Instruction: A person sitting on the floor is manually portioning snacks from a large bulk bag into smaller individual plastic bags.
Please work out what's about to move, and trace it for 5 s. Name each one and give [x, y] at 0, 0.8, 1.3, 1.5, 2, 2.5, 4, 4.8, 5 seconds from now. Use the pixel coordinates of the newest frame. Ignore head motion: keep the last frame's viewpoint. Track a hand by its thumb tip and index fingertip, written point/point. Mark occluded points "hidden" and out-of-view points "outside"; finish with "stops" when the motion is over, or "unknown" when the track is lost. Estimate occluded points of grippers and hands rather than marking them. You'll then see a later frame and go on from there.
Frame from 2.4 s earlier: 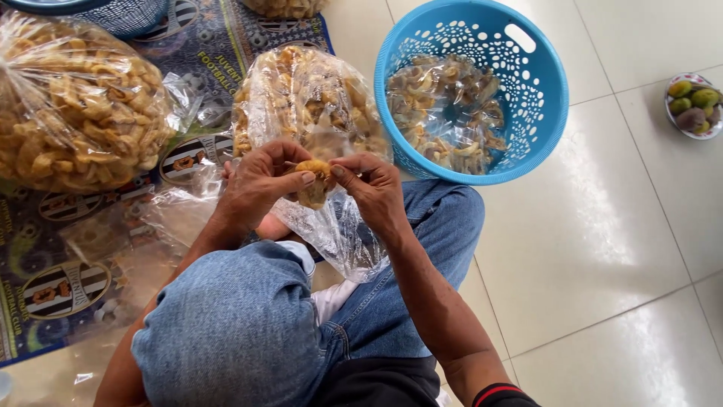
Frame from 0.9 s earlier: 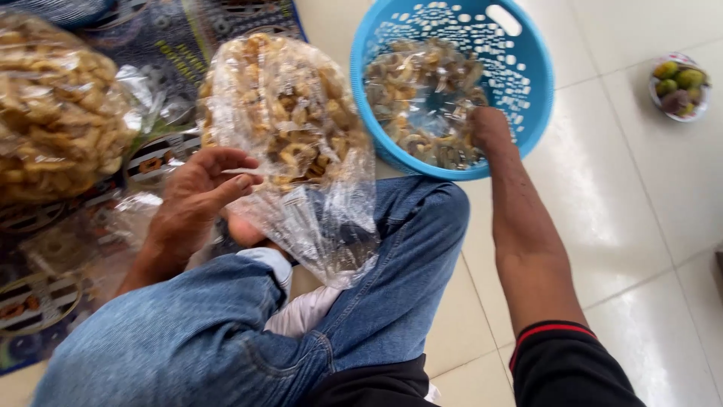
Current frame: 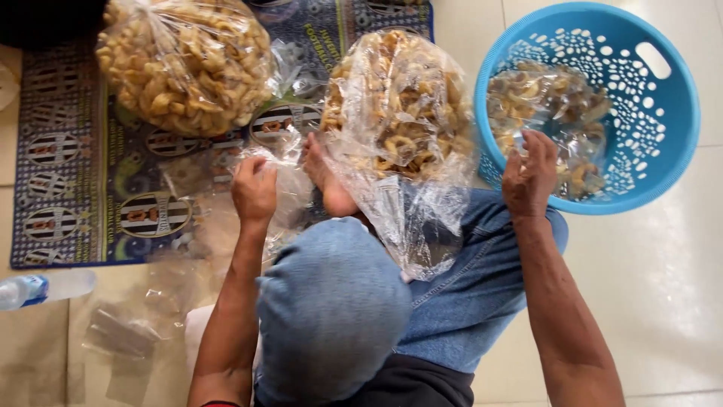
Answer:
small clear plastic bag: hidden hidden hidden hidden [282, 152] [342, 94] [466, 164] [440, 162] [440, 159]
left hand: [275, 167]/[266, 160] [280, 189]/[273, 187] [268, 168]/[258, 151] [317, 167]/[302, 135] [279, 136]/[281, 137] [328, 102]/[336, 102] [433, 179]/[475, 188] [419, 143]/[414, 145] [424, 142]/[419, 143]
right hand: [517, 150]/[525, 131] [529, 157]/[534, 144] [529, 157]/[533, 145] [529, 156]/[533, 145] [528, 156]/[531, 144] [514, 159]/[529, 143] [443, 185]/[462, 193] [436, 199]/[449, 166] [453, 185]/[450, 185]

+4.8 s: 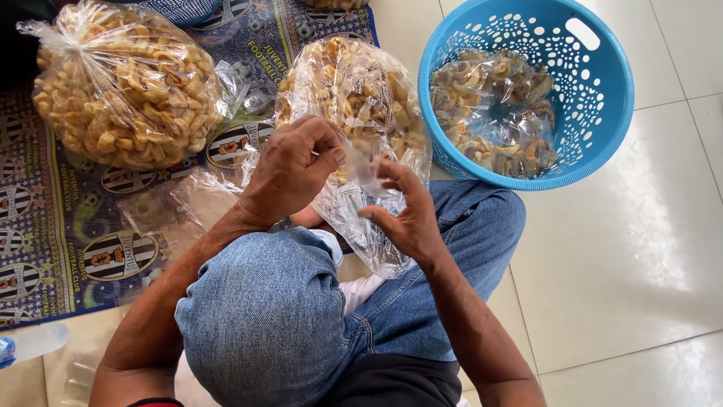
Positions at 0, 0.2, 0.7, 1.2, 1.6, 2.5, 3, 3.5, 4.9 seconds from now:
small clear plastic bag: [361, 164] [362, 161] [369, 158] [360, 150] [338, 130] [327, 130] [324, 129] [318, 137] [332, 179]
left hand: [337, 150]/[332, 153] [339, 149]/[334, 150] [351, 179]/[349, 166] [326, 149]/[328, 157] [306, 130]/[307, 135] [302, 136]/[303, 142] [302, 138]/[303, 144] [305, 144]/[305, 149] [329, 158]/[332, 160]
right hand: [365, 200]/[373, 166] [383, 182]/[381, 183] [396, 178]/[388, 185] [398, 182]/[394, 184] [368, 187]/[366, 191] [371, 162]/[371, 160] [355, 164]/[359, 163] [366, 158]/[371, 147] [363, 171]/[367, 156]

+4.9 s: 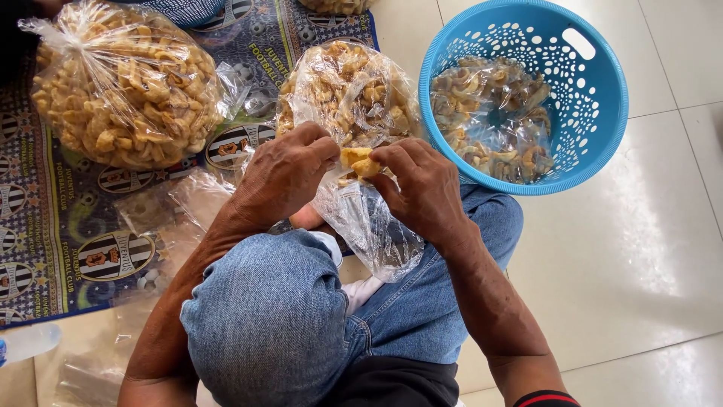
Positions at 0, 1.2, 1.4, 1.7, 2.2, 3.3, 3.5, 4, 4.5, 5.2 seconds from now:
small clear plastic bag: [334, 181] [340, 192] [337, 191] [339, 190] [359, 163] [375, 140] [381, 134] [371, 141] [357, 117] [370, 128]
bunch of curled golden snack pieces: [359, 163] [356, 169] [353, 171] [351, 175] [358, 173] [360, 158] [364, 153] [348, 156] [330, 139] [342, 148]
left hand: [332, 160]/[335, 162] [348, 184]/[361, 132] [348, 177]/[355, 125] [355, 179]/[353, 125] [353, 186]/[356, 161] [338, 136]/[322, 110] [350, 155]/[342, 124] [346, 144]/[342, 119] [319, 127]/[310, 104] [324, 131]/[321, 115]
right hand: [366, 173]/[370, 158] [359, 186]/[364, 156] [351, 190]/[357, 150] [363, 168]/[366, 155] [377, 158]/[376, 156] [392, 143]/[388, 142] [399, 136]/[395, 141] [380, 149]/[374, 141] [387, 149]/[381, 154] [374, 168]/[377, 167]

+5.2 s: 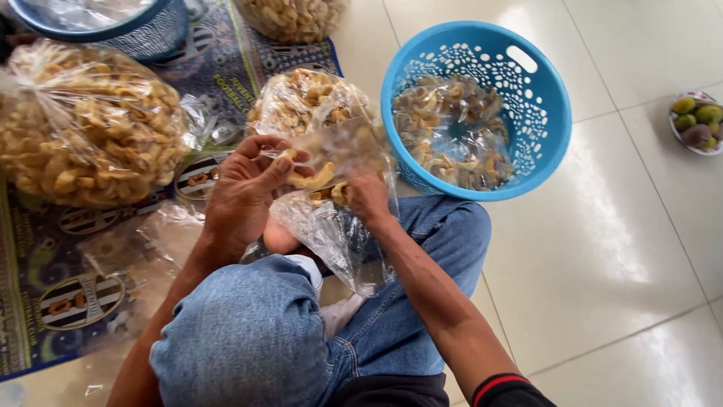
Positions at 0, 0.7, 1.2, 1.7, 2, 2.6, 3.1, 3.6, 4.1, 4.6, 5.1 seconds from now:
small clear plastic bag: [333, 153] [340, 172] [340, 182] [335, 174] [337, 176] [342, 190] [333, 191] [335, 195] [333, 195] [323, 195] [323, 208]
bunch of curled golden snack pieces: [307, 173] [311, 186] [311, 191] [309, 183] [312, 185] [315, 195] [312, 198] [314, 200] [313, 201] [307, 198] [317, 222]
large curved golden snack piece: hidden [424, 162] [395, 174] [421, 173] [406, 179] [379, 185] [366, 188] [370, 185] [362, 185] [342, 184] [347, 187]
left hand: [288, 159]/[285, 143] [299, 169]/[296, 150] [307, 172]/[304, 152] [296, 170]/[291, 150] [298, 172]/[292, 151] [306, 180]/[302, 158] [317, 190]/[308, 162] [322, 211]/[317, 171] [322, 207]/[319, 172] [320, 202]/[320, 172] [313, 184]/[315, 166]
right hand: [345, 187]/[347, 185] [434, 182]/[444, 168] [411, 200]/[422, 178] [425, 204]/[434, 190] [409, 211]/[424, 193] [390, 217]/[402, 193] [381, 217]/[389, 193] [386, 211]/[392, 192] [380, 208]/[384, 192] [360, 210]/[362, 196] [355, 207]/[366, 184]

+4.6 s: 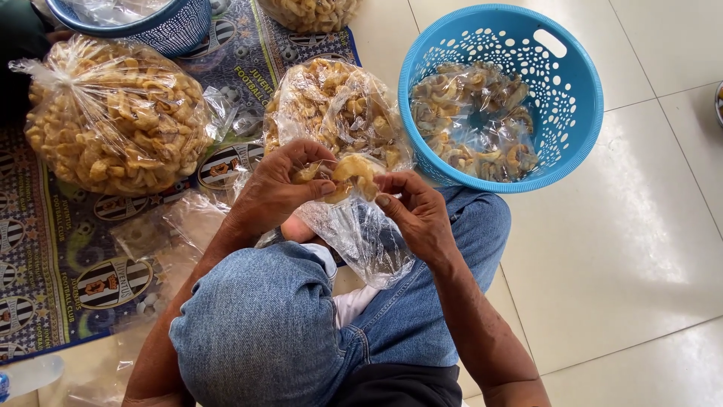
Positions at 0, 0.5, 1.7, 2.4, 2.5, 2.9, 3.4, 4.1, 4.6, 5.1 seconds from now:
small clear plastic bag: [338, 181] [338, 194] [327, 209] [331, 201] [336, 195] [353, 180] [352, 173] [330, 174] stops
bunch of curled golden snack pieces: [322, 184] [331, 207] [319, 218] [323, 214] [329, 208] [342, 191] [341, 184] [316, 178] stops
large curved golden snack piece: [357, 171] [362, 173] [339, 199] [346, 192] [355, 183] [361, 178] [356, 170] [343, 170] stops
left hand: [335, 188]/[335, 158] [328, 170]/[330, 152] [342, 181]/[344, 184] [339, 172]/[342, 160] [338, 175]/[340, 157] [336, 180]/[338, 163] [332, 166]/[330, 143] [333, 174]/[317, 130] [328, 172]/[316, 132] [330, 176]/[318, 138]
right hand: [375, 197]/[377, 183] [370, 193]/[381, 171] [351, 204]/[342, 200] [352, 199]/[347, 179] [361, 192]/[361, 171] [375, 184]/[380, 168] [383, 177]/[382, 172] [364, 189]/[370, 187] [359, 197]/[356, 181] [357, 198]/[354, 189]

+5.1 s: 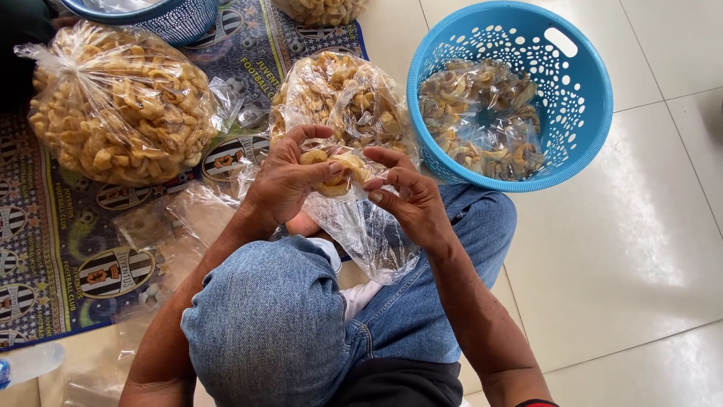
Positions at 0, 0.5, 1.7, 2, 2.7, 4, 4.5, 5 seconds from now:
small clear plastic bag: [339, 171] [341, 166] [336, 168] [340, 165] [348, 175] [360, 167] [356, 171] [353, 175]
bunch of curled golden snack pieces: [325, 174] [322, 169] [324, 173] [326, 171] [334, 180] [343, 178] [340, 177] [336, 180]
left hand: [340, 170]/[328, 132] [337, 163]/[321, 126] [328, 162]/[335, 132] [329, 162]/[335, 130] [334, 165]/[342, 142] [330, 142]/[333, 135] [355, 194]/[345, 138] [352, 198]/[347, 167]
right hand: [367, 193]/[364, 184] [376, 177]/[369, 161] [371, 186]/[364, 193] [377, 204]/[374, 197] [385, 192]/[384, 194] [381, 175]/[384, 163] [390, 168]/[385, 167] [373, 179]/[375, 172]

